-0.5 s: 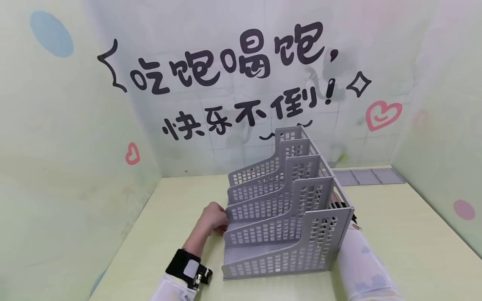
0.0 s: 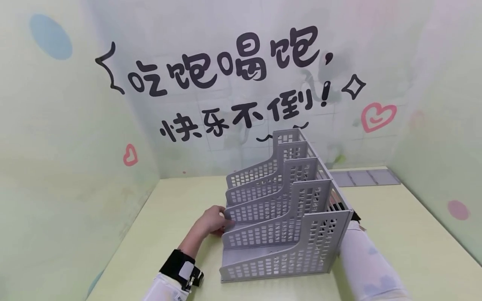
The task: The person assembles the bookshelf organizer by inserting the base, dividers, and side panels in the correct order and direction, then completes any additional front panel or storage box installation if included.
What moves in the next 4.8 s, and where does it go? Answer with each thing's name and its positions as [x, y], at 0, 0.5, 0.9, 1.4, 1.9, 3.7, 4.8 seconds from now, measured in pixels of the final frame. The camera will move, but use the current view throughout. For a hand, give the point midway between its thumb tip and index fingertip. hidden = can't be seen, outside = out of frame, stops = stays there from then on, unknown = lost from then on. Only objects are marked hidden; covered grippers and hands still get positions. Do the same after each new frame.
gray slotted file organizer frame: [283, 214] [273, 207] [251, 214] [271, 220] stops
large gray back panel: [256, 251] [222, 229] [183, 207] [226, 208] stops
narrow gray front panel: [363, 178] [363, 178] [363, 178] [363, 178] [363, 178] [353, 186] [355, 203]
left hand: [224, 221] [202, 201] [192, 176] [235, 161] [246, 135] [251, 160] [252, 162]

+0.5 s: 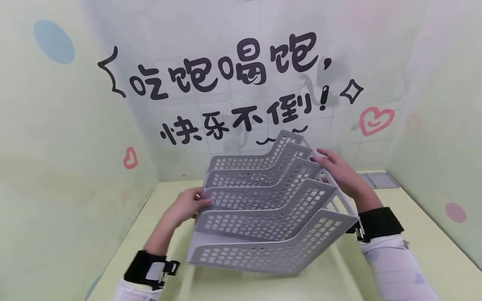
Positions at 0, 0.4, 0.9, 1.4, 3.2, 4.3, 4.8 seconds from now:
gray slotted file organizer frame: [273, 209] [251, 216] [271, 222] stops
large gray back panel: [222, 231] [184, 209] [226, 210] stops
narrow gray front panel: [369, 181] [369, 181] [369, 181] [369, 181] [352, 188] [354, 204] [338, 209]
left hand: [202, 203] [193, 178] [236, 163] [246, 138] [251, 162] stops

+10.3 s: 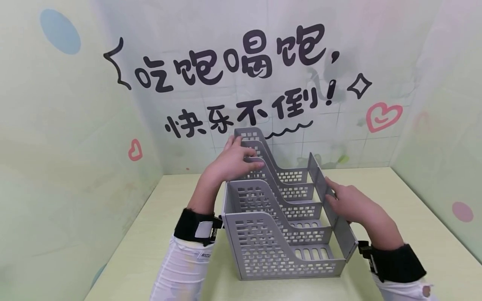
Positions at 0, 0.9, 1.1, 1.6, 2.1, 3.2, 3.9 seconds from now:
gray slotted file organizer frame: [275, 215] [277, 214] [278, 215] [278, 214] [279, 213] [291, 195] [290, 176]
large gray back panel: [228, 201] [230, 198] [231, 198] [231, 198] [232, 195] [284, 157] [286, 145]
narrow gray front panel: [331, 205] [325, 207] [325, 211] [326, 213] [326, 214] [297, 248] [293, 220]
left hand: [254, 163] [253, 162] [253, 162] [251, 153] unknown
right hand: [319, 187] [308, 194] [307, 196] [298, 206] [300, 210] [299, 245] [294, 216]

